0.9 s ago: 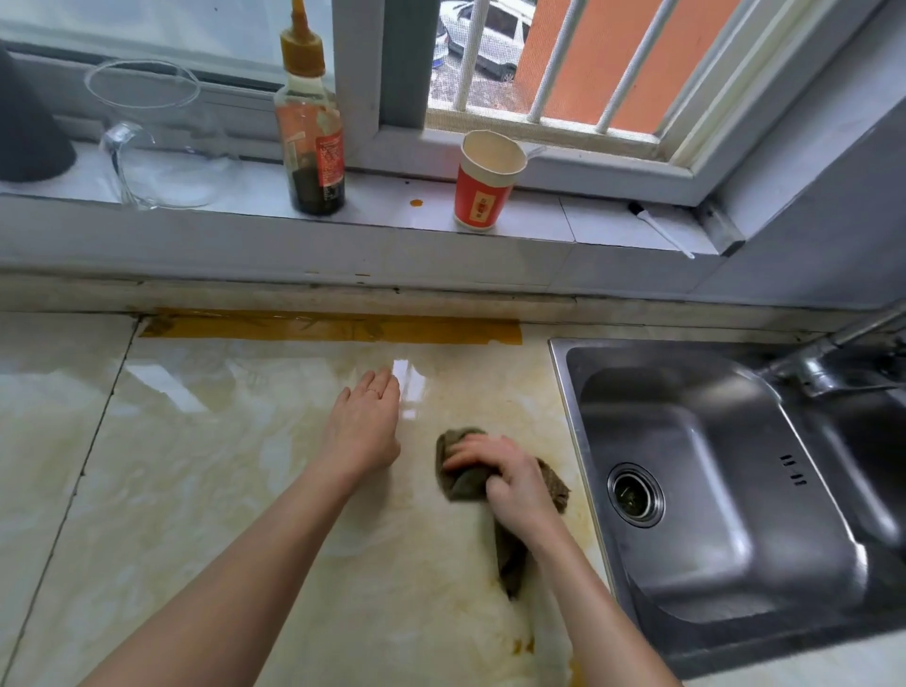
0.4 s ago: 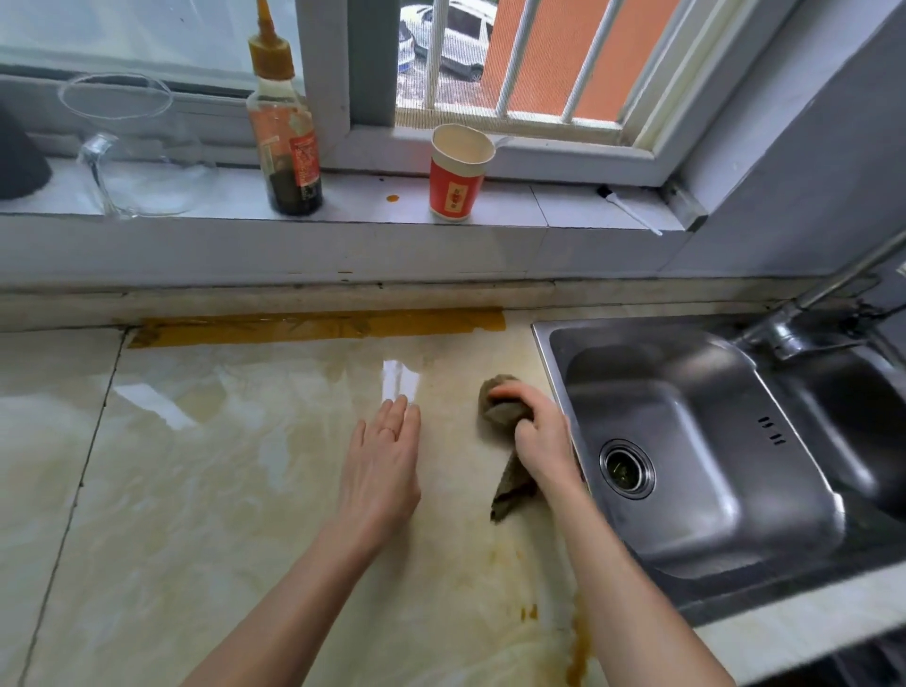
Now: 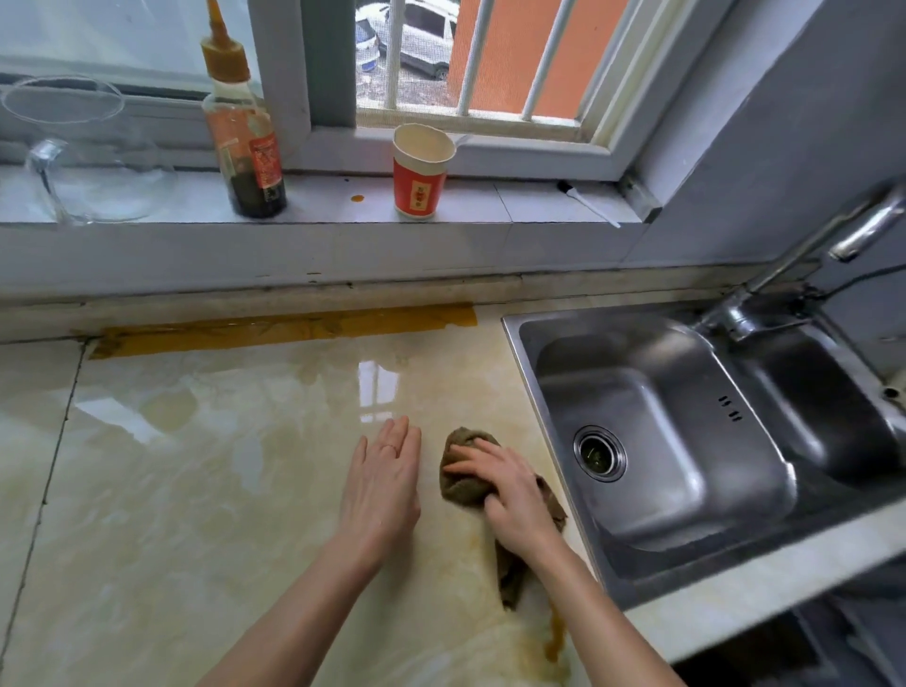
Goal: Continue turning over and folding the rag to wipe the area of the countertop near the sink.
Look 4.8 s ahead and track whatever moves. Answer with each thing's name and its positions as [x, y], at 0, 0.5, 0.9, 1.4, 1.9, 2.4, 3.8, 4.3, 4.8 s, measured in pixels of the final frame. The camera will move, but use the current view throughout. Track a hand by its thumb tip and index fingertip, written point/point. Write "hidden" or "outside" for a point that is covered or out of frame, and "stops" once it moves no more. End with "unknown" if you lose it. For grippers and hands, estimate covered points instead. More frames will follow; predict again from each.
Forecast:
olive-brown cleaning rag: [495, 499] [525, 540] [473, 570] [537, 571] [562, 620] [556, 643] [411, 577] [390, 523] [321, 504]
left hand: [405, 465]/[412, 408] [414, 495]/[425, 433] [401, 517]/[406, 456] [403, 558]/[410, 495] [410, 604]/[418, 533] [393, 645]/[401, 562] [290, 631]/[295, 551] [256, 597]/[266, 523] [184, 590]/[196, 518]
right hand: [497, 501]/[450, 466] [537, 538]/[507, 480] [465, 576]/[416, 527] [557, 562]/[520, 501] [574, 622]/[548, 550] [541, 651]/[546, 557] [425, 580]/[375, 521] [405, 522]/[355, 475] [310, 505]/[286, 441]

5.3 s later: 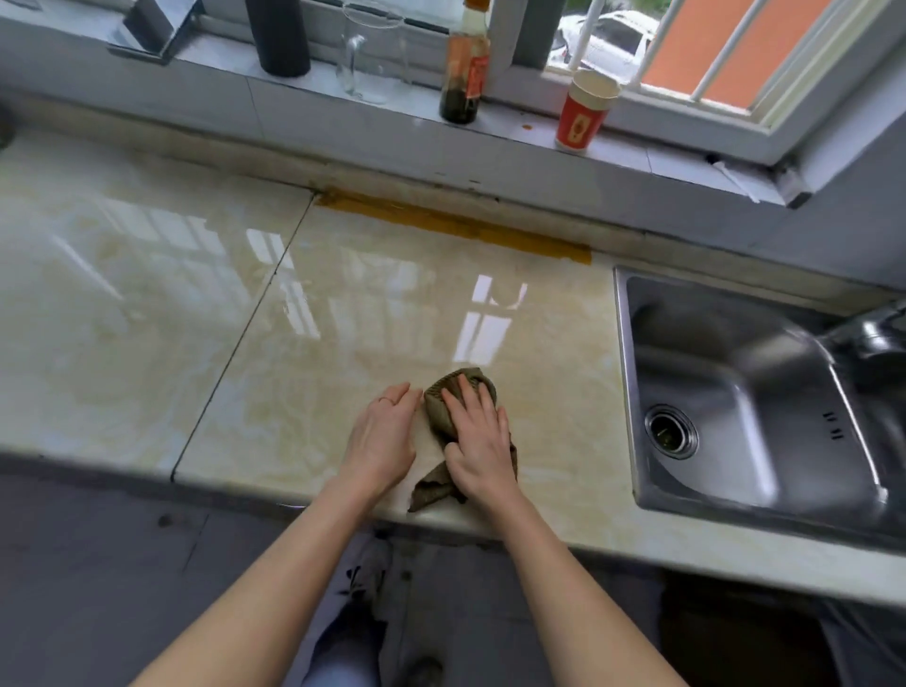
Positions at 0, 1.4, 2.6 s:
olive-brown cleaning rag: [460, 433] [498, 494] [810, 440]
left hand: [398, 422]/[418, 381] [431, 453]/[441, 406] [723, 466]/[715, 431]
right hand: [456, 441]/[447, 383] [496, 545]/[478, 466] [802, 417]/[822, 396]

